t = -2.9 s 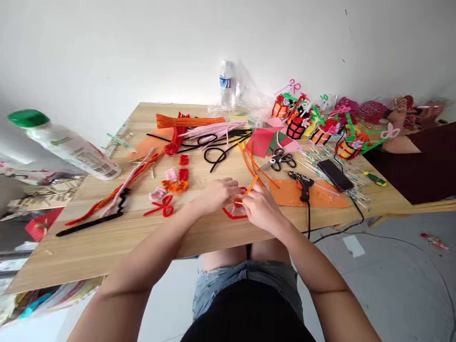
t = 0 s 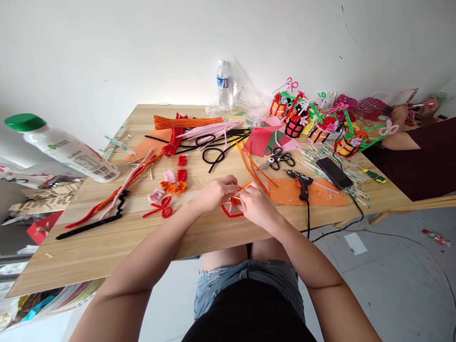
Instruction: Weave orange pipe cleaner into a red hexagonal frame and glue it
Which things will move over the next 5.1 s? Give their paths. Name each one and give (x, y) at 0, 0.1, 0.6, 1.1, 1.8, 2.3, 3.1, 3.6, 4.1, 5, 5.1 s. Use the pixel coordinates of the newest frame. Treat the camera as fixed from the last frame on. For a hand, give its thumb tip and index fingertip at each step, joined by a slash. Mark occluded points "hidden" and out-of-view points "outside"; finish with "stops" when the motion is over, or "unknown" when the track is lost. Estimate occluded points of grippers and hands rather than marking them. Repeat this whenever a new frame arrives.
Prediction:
left hand: (237, 192)/(240, 195) (238, 193)/(241, 195) (237, 190)/(239, 189) (234, 189)/(241, 190) (236, 192)/(240, 193) (237, 191)/(240, 194) (230, 189)/(234, 188) (231, 189)/(232, 189) (232, 191)/(235, 192) stops
right hand: (242, 201)/(238, 203) (241, 200)/(238, 204) (236, 201)/(235, 206) (242, 198)/(238, 205) (241, 200)/(237, 204) (240, 200)/(238, 205) (236, 200)/(235, 208) (235, 200)/(234, 206) stops

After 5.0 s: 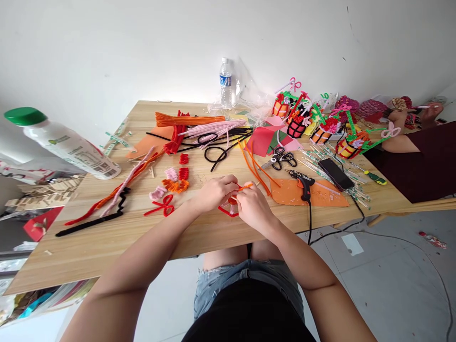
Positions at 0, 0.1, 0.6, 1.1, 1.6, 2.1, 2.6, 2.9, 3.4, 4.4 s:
thin wooden stick: hidden hidden (235, 198) (236, 201) (235, 197) (233, 196) (233, 198) (232, 198) (233, 199) (264, 189)
right hand: (236, 199)/(234, 204) (235, 199)/(233, 204) (238, 199)/(236, 204) (242, 200)/(240, 207) (240, 199)/(237, 203) (239, 199)/(236, 202) (236, 200)/(235, 202) (239, 200)/(237, 205) (240, 201)/(236, 205) (273, 186)/(271, 188)

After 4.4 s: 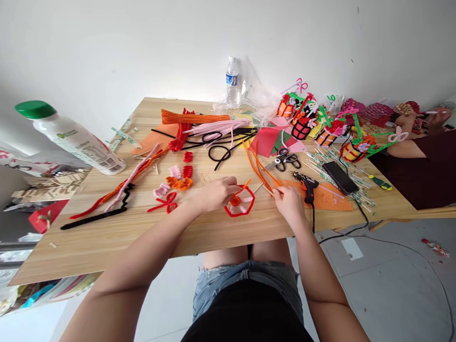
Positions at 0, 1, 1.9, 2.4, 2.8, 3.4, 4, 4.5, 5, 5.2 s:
red hexagonal frame: (239, 200) (237, 201) (238, 202) (240, 202) (241, 202) (239, 203) (238, 201) (232, 200) (227, 203) (227, 204)
orange pipe cleaner: (241, 191) (236, 200) (238, 201) (238, 201) (239, 201) (240, 201) (235, 201) (231, 201) (228, 204) (228, 205)
left hand: (235, 194)/(238, 197) (232, 195)/(239, 187) (232, 198)/(236, 198) (235, 196)/(237, 198) (235, 196)/(236, 200) (234, 196)/(235, 199) (233, 196)/(235, 194) (226, 195)/(229, 194) (226, 198)/(233, 195) (225, 200)/(231, 200)
right hand: (277, 188)/(275, 189) (245, 201)/(245, 202) (243, 202)/(243, 206) (242, 203)/(243, 208) (254, 208)/(247, 211) (247, 202)/(243, 206) (248, 195)/(245, 202) (242, 195)/(240, 201) unknown

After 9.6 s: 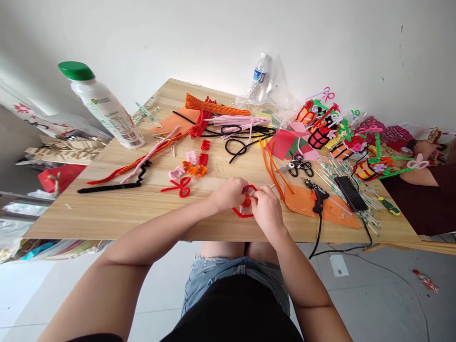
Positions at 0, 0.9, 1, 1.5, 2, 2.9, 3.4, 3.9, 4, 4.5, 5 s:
red hexagonal frame: (245, 201) (247, 200) (247, 200) (247, 202) (246, 203) (248, 200) (247, 196) (248, 187) (248, 187) (249, 192) (249, 192)
orange pipe cleaner: (246, 201) (247, 198) (247, 198) (247, 200) (246, 200) (248, 199) (246, 197) (247, 185) stops
left hand: (241, 194)/(245, 196) (239, 198)/(246, 197) (240, 198)/(246, 198) (243, 201)/(247, 199) (243, 201)/(248, 198) (243, 196)/(248, 197) (244, 194)/(246, 195) (246, 178)/(247, 181) (246, 177)/(246, 178) (240, 159)/(239, 169) (246, 167)/(243, 161)
right hand: (254, 196)/(249, 201) (257, 195)/(255, 190) (257, 195)/(255, 188) (256, 201)/(249, 192) (256, 203)/(248, 194) (255, 195)/(249, 186) (252, 191)/(244, 183) (267, 180)/(263, 176) (276, 178)/(272, 175) (286, 174)/(282, 175) (297, 193)/(295, 195)

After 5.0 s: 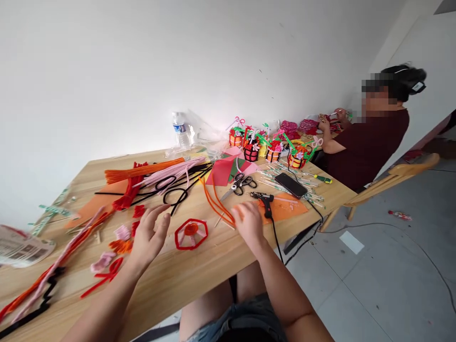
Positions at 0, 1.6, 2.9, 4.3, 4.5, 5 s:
red hexagonal frame: (191, 234) (193, 230) (199, 228) stops
black hot glue gun: (265, 201) (231, 232) (217, 223) hidden (225, 228) (225, 228)
left hand: (170, 214)/(172, 208) (190, 219)/(189, 224) (187, 223)/(190, 234) (189, 224)/(189, 238) (190, 224)/(189, 239) (191, 224)/(193, 238)
right hand: (238, 209)/(239, 210) (230, 244)/(224, 240) (214, 235)/(215, 224) unknown

